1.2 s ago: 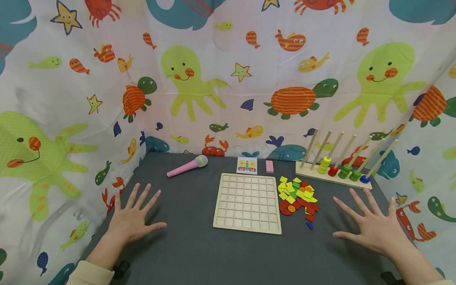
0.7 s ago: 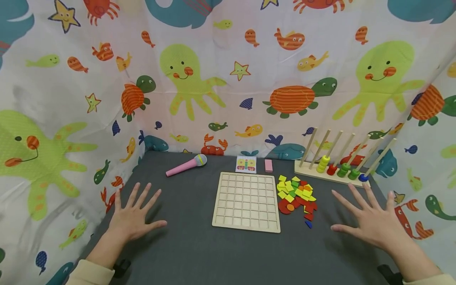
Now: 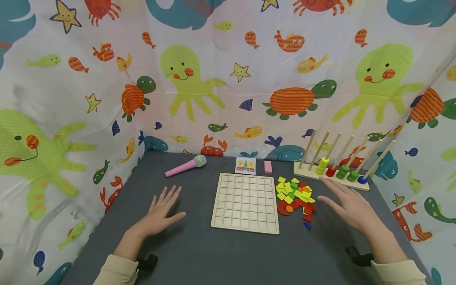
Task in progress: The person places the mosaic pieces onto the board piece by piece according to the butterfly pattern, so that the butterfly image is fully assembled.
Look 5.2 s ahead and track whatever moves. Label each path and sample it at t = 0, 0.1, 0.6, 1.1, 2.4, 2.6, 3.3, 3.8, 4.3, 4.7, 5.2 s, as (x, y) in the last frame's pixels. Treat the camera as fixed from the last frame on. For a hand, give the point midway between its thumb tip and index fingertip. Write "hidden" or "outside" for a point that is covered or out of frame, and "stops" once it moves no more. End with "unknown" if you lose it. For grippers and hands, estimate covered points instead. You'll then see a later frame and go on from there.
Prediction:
yellow square mosaic tile: (295, 180) (295, 180) (295, 180) (295, 180) (297, 181) (295, 178) (275, 174) (251, 179) (232, 177) (224, 182) (222, 185)
left hand: (185, 199) (190, 200) (206, 198) (217, 194) (220, 197) stops
right hand: (319, 187) (318, 185) (303, 179) (297, 177) (297, 181) (294, 176) (276, 174) (252, 177) (233, 176) (227, 178) (224, 182)

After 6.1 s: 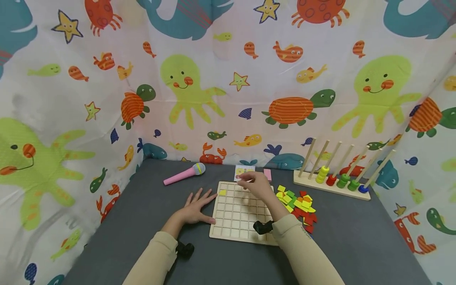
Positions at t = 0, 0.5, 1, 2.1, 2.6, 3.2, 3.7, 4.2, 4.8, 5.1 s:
yellow square mosaic tile: (281, 188) (281, 188) (281, 188) (280, 182) (266, 178) (249, 181) (235, 185) (229, 190) stops
right hand: (240, 179) (264, 175) (281, 180) (281, 181) (269, 176) (252, 178) (238, 183) (232, 187) stops

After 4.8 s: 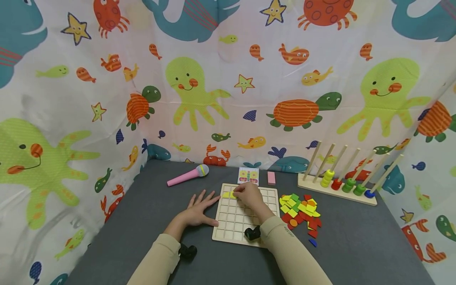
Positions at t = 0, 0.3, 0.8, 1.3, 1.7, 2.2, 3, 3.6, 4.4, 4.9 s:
yellow square mosaic tile: (286, 198) (286, 198) (286, 198) (285, 197) (285, 197) (285, 197) (286, 191) (268, 184) (243, 195) (241, 195)
right hand: (235, 192) (236, 191) (252, 186) (275, 186) (286, 191) (287, 195) (287, 191) (269, 184) (245, 190) (242, 194)

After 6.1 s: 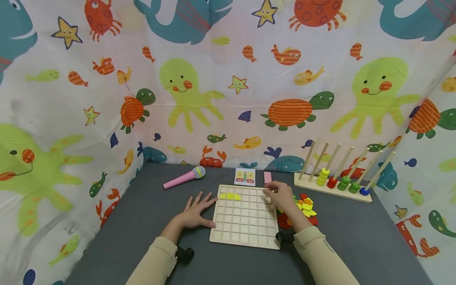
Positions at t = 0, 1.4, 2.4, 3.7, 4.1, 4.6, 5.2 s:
orange round mosaic tile: hidden (281, 195) (252, 191) (245, 198) stops
right hand: (265, 188) (282, 195) (254, 190) (256, 192) (273, 193) (277, 200) (279, 201)

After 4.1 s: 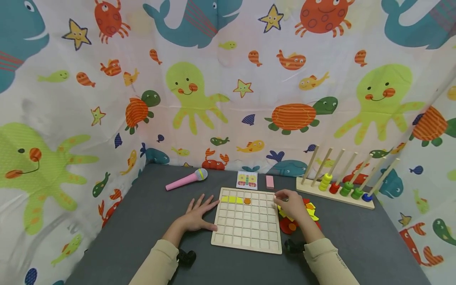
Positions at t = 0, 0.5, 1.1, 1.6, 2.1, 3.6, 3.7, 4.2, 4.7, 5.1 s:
yellow square mosaic tile: (281, 206) (281, 206) (282, 206) (281, 203) (271, 197) (255, 201) stops
right hand: (275, 197) (280, 204) (281, 204) (280, 203) (272, 198) (255, 200) (256, 199) (271, 197) (287, 200) (295, 204)

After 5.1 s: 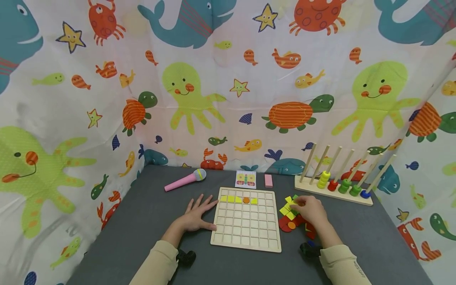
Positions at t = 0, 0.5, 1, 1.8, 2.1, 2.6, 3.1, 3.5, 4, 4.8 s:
yellow square mosaic tile: (292, 204) (293, 203) (286, 202) (262, 200) stops
yellow square mosaic tile: (289, 199) (289, 199) (289, 199) (289, 199) (289, 199) (289, 199) (289, 199) (288, 198) (284, 195) (270, 201)
right hand: (293, 202) (295, 204) (287, 202) (263, 197) (262, 198) (268, 196) (286, 195) (291, 197) (285, 195) (271, 197)

